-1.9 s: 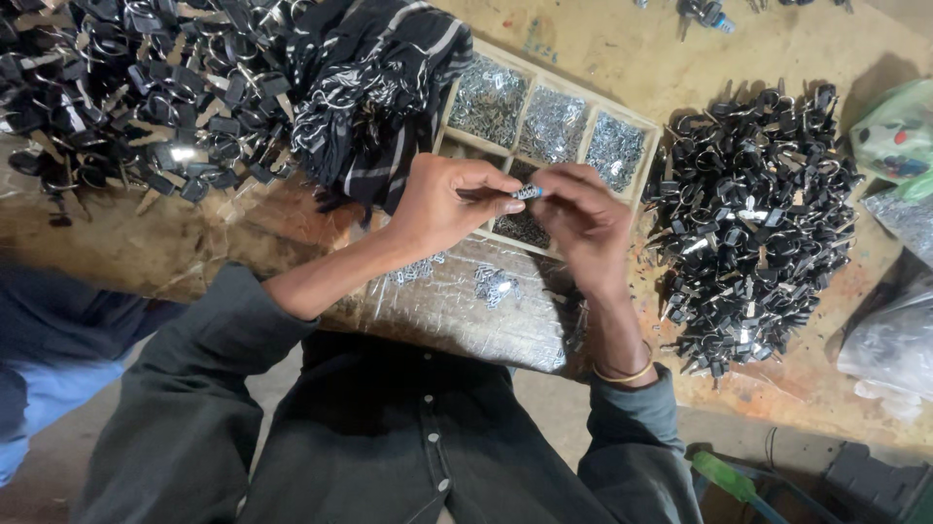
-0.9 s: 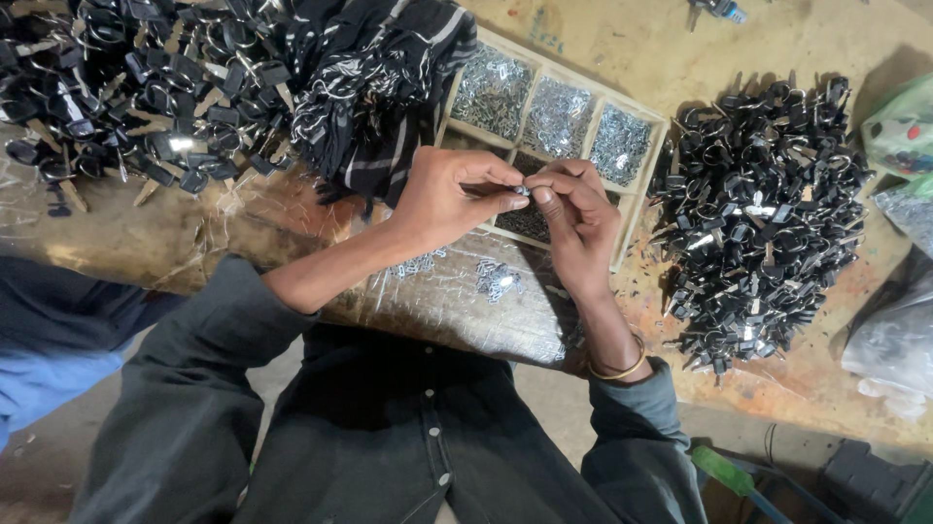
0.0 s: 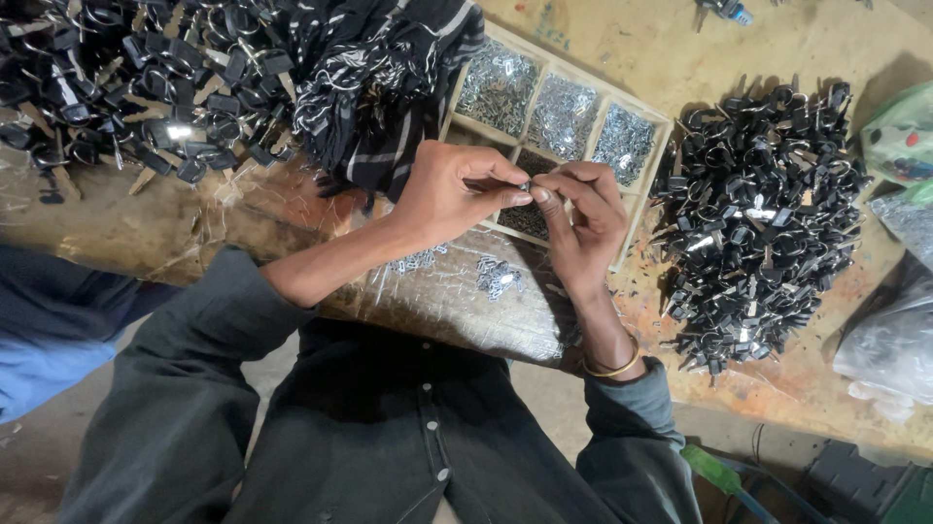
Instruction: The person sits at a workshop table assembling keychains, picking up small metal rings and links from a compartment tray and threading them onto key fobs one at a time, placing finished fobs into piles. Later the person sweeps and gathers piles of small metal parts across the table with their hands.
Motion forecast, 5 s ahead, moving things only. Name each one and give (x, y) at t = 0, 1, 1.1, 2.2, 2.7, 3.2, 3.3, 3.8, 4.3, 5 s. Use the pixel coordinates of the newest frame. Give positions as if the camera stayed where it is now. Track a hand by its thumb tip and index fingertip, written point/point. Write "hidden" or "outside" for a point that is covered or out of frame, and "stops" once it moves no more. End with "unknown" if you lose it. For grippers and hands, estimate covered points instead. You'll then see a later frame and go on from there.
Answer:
small metal lock cylinder with blue end: (525, 185) (527, 186) (534, 186) (531, 189) (536, 190) (533, 191) (530, 204) (444, 341) (455, 340) (461, 338)
left hand: (524, 197)/(526, 178) (518, 192)/(524, 180) (518, 193)/(526, 178) (523, 197)/(528, 182) (520, 197)/(526, 185) (517, 192)/(523, 181) (514, 204)/(517, 193) (431, 349)/(433, 327) (443, 350)/(443, 330) (443, 352)/(447, 336)
right hand: (536, 191)/(542, 176) (541, 192)/(540, 180) (548, 191)/(548, 173) (545, 186)/(549, 177) (553, 187)/(563, 175) (568, 316)/(577, 301) (564, 323)/(575, 307) (531, 372)/(539, 364) (491, 363)/(495, 351) (465, 352)/(481, 337)

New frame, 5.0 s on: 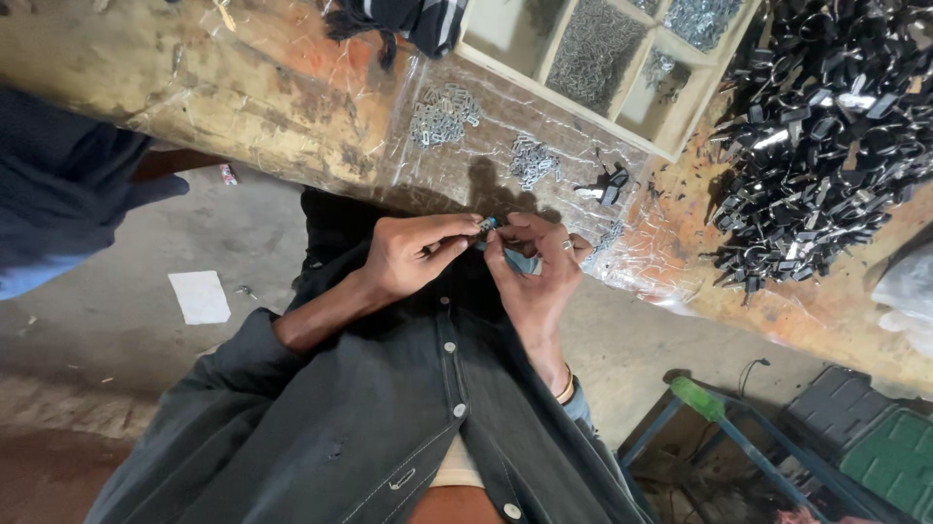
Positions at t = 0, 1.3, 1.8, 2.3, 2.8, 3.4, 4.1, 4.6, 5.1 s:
small metal lock cylinder with blue end: (487, 226) (475, 226) (480, 228) (466, 225) (466, 220) (462, 218) stops
left hand: (466, 240)/(472, 222) (464, 238)/(461, 219) (462, 242)/(466, 226) (453, 237)/(454, 219) (453, 235)/(453, 215) (449, 233)/(449, 215) stops
right hand: (491, 239)/(512, 222) (503, 239)/(509, 235) (486, 245)/(504, 229) (492, 253)/(502, 239) (483, 234)/(485, 223) (505, 214)/(516, 190) (498, 249)/(507, 239) (531, 204)/(535, 196) (470, 233)/(486, 221)

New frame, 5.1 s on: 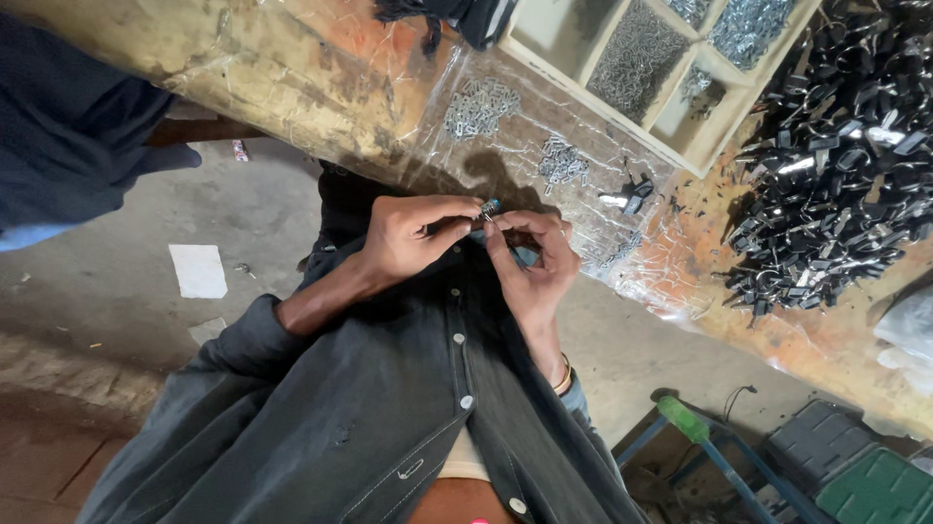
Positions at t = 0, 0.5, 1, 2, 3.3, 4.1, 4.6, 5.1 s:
small metal lock cylinder with blue end: (488, 208) (470, 205) (431, 182) (463, 198) (489, 219) (505, 229) (501, 232) hidden
black-headed keys on a ring: (633, 196) (633, 196) (633, 196) (633, 196) (633, 196) (580, 274) (522, 240) hidden
left hand: (468, 225)/(473, 204) (459, 214)/(459, 197) (419, 197)/(414, 179) (444, 213)/(447, 195) (469, 232)/(478, 218) (500, 235)/(510, 215) (494, 239)/(501, 221) (498, 255)/(500, 226)
right hand: (492, 229)/(510, 218) (477, 218)/(483, 199) (457, 222)/(483, 171) (462, 222)/(474, 204) (484, 230)/(503, 203) (579, 246)/(591, 241) (504, 243)/(517, 219) (727, 190)/(766, 152)

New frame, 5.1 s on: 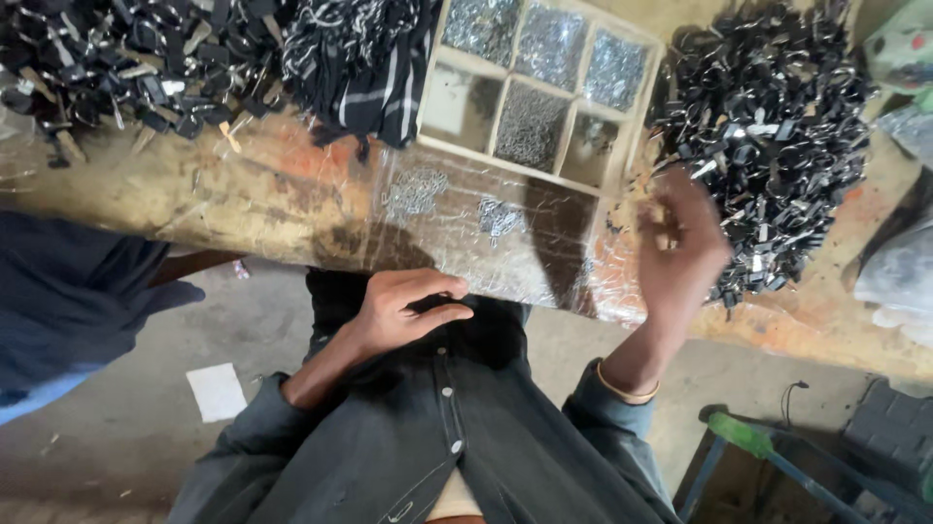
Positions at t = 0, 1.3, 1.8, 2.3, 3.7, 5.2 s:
pile of small flat metal links: (415, 192) (411, 219) (409, 231) stops
left hand: (465, 312)/(459, 285) (325, 219)/(334, 196) (324, 219)/(334, 200) (373, 223)/(374, 194) outside (300, 175)/(333, 129)
right hand: (649, 208)/(667, 170) (386, 238)/(412, 168) (384, 260)/(431, 186) (498, 206)/(486, 167) (496, 43)/(466, 5) (485, 15)/outside

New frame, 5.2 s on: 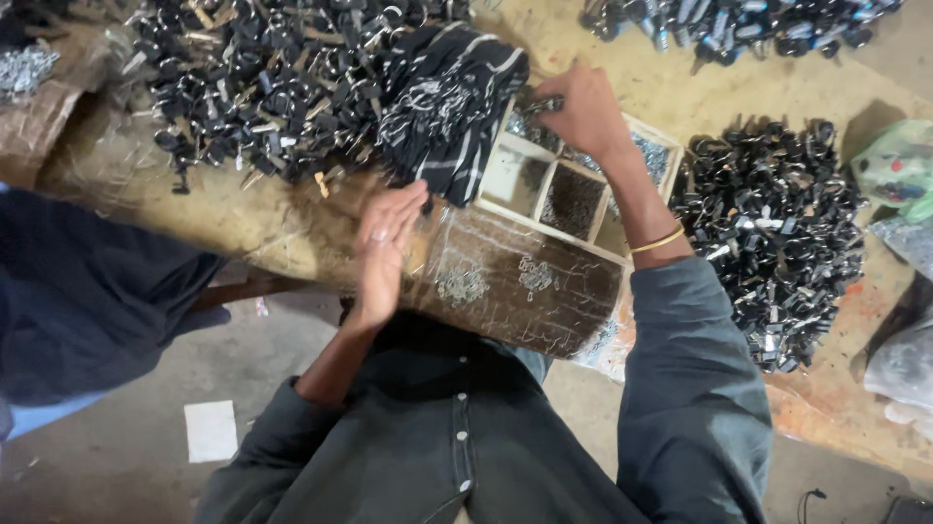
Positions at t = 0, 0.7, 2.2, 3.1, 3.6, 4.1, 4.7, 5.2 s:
pile of small flat metal links: (461, 284) (461, 284) (456, 283) (460, 274) (461, 270) stops
pinch of small metal links: (536, 108) (462, 282) hidden hidden hidden hidden hidden hidden
left hand: (380, 226)/(408, 193) (413, 256)/(448, 204) (402, 250)/(455, 209) (407, 265)/(460, 210) (414, 272)/(463, 212) (417, 273)/(456, 210) (388, 256)/(435, 197) (416, 269)/(459, 205)
right hand: (537, 118)/(533, 95) (464, 295)/(445, 278) (488, 269)/(474, 255) (425, 360)/(453, 284) (421, 344)/(456, 272) (433, 329)/(471, 266) (444, 314)/(460, 265) (416, 331)/(445, 257)

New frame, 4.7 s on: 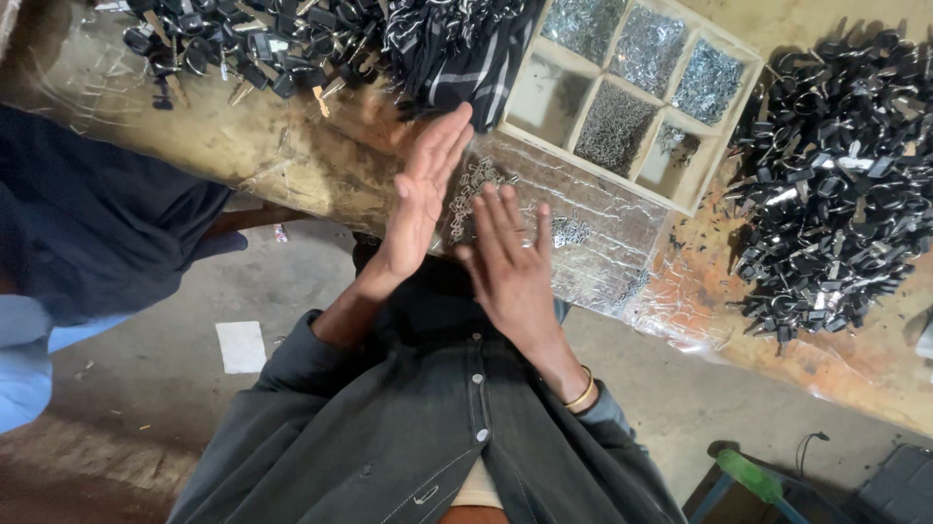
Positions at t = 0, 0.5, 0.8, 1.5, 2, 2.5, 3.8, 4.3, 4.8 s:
left hand: (396, 183)/(454, 114) (428, 199)/(481, 124) (425, 201)/(478, 120) (443, 218)/(489, 131) (435, 216)/(487, 130) (427, 215)/(486, 128) (396, 176)/(456, 110) (393, 173)/(454, 122) (376, 171)/(444, 127)
right hand: (460, 250)/(480, 196) (429, 266)/(463, 186) (436, 259)/(483, 179) (442, 293)/(498, 230) (460, 250)/(517, 193) (501, 268)/(511, 238) (457, 216)/(476, 160) (483, 248)/(508, 190) (438, 288)/(470, 211)

